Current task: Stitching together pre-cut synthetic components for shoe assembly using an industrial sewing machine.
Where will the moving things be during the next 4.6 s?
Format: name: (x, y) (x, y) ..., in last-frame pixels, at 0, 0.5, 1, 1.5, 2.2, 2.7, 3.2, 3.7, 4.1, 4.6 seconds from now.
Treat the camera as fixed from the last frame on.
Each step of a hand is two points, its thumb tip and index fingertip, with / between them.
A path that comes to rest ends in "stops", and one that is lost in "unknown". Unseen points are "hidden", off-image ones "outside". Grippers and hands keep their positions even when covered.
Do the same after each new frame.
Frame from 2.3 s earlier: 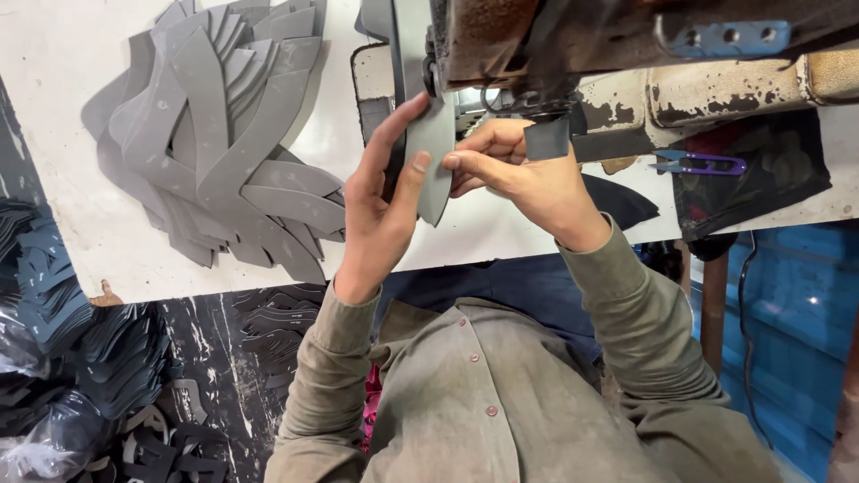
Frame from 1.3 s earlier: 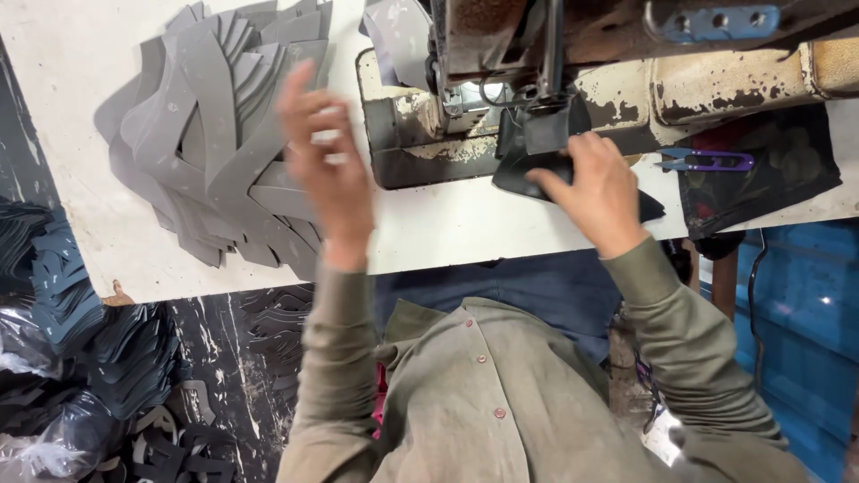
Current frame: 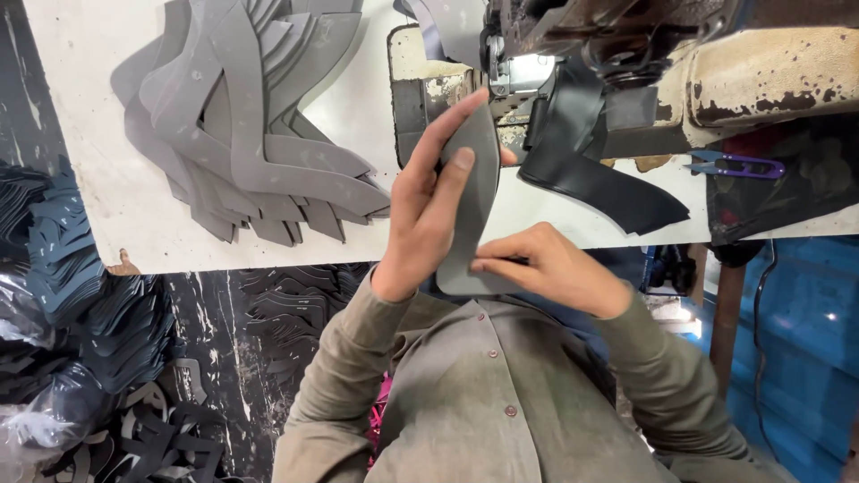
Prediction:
gray V-shaped shoe piece: (464, 235) (447, 225) (465, 204) (469, 199) (480, 134) (499, 93) (475, 64) (472, 46) (469, 19) (452, 20)
black V-shaped shoe piece: (467, 258) (456, 246) (465, 220) (467, 216) (471, 164) (477, 113) (450, 86) (441, 60) (450, 49) (444, 56)
left hand: (464, 153)/(477, 106) (471, 110)/(476, 82) (484, 116)/(472, 63) (485, 125)/(474, 57) (490, 163)/(468, 113) (476, 105)/(460, 61) (469, 96)/(463, 54) (462, 137)/(460, 86) (474, 78)/(470, 50) (438, 62)/(448, 60)
right hand: (481, 271)/(477, 266) (454, 249)/(452, 248) (473, 221)/(469, 218) (484, 217)/(477, 215) (510, 145)/(509, 137) (538, 108)/(550, 93) (495, 159)/(486, 157) (494, 145)/(483, 150) (506, 110)/(493, 111) (548, 177)/(579, 153)

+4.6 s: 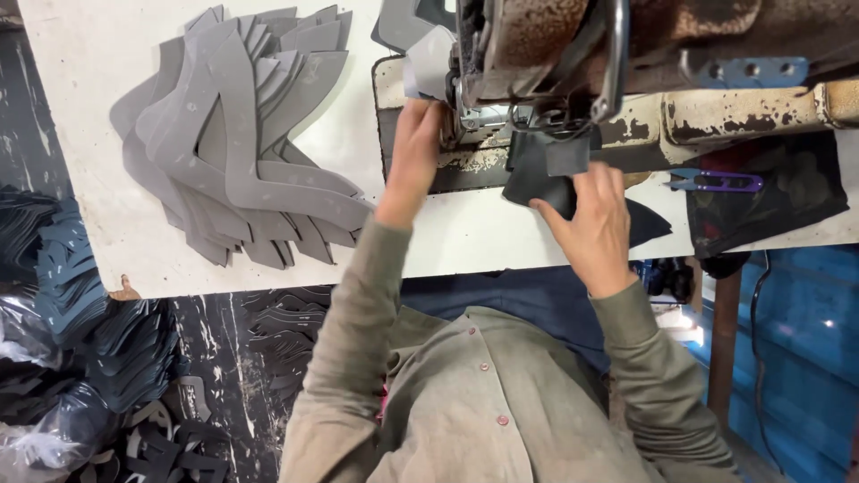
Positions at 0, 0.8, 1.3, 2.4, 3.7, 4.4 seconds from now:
gray V-shaped shoe piece: (428, 64) (429, 89) stops
gray V-shaped shoe piece: (244, 178) (253, 191) (301, 237) (439, 324) (410, 284) (421, 266)
black V-shaped shoe piece: (544, 181) (539, 192) (528, 200) (440, 341) (422, 283) (418, 280)
left hand: (422, 95)/(432, 91) (273, 182)/(248, 180) (289, 210)/(274, 199) (409, 217)/(438, 184) (440, 151)/(441, 129) (454, 165)/(442, 111)
right hand: (533, 200)/(561, 177) (567, 176)/(575, 177) (524, 216)/(523, 212) (473, 322)/(466, 317) (428, 286)/(427, 281) (437, 272)/(440, 273)

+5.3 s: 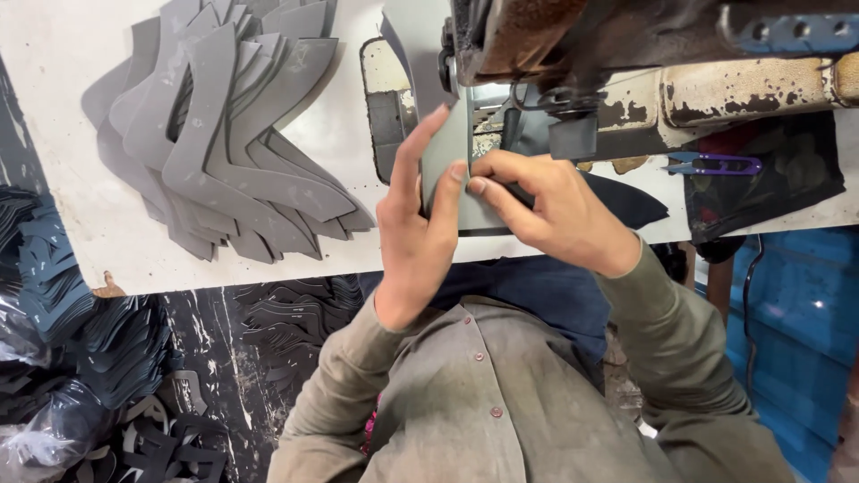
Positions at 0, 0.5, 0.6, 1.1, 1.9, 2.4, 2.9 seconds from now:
gray V-shaped shoe piece: (446, 168) (444, 167) (443, 168) (452, 152) (436, 93) (442, 99) (427, 84)
black V-shaped shoe piece: (440, 201) (439, 194) (438, 194) (435, 183) (418, 110) (416, 113) (405, 87)
left hand: (457, 168)/(436, 114) (457, 187)/(430, 130) (460, 193)/(432, 133) (461, 177)/(437, 130) (438, 112)/(424, 68) (439, 125)/(429, 76) (433, 150)/(423, 98)
right hand: (480, 189)/(478, 184) (475, 173)/(473, 165) (474, 173)/(473, 165) (510, 152)/(512, 144) (472, 163)/(468, 164) (474, 164)/(467, 162) (466, 162)/(455, 164)

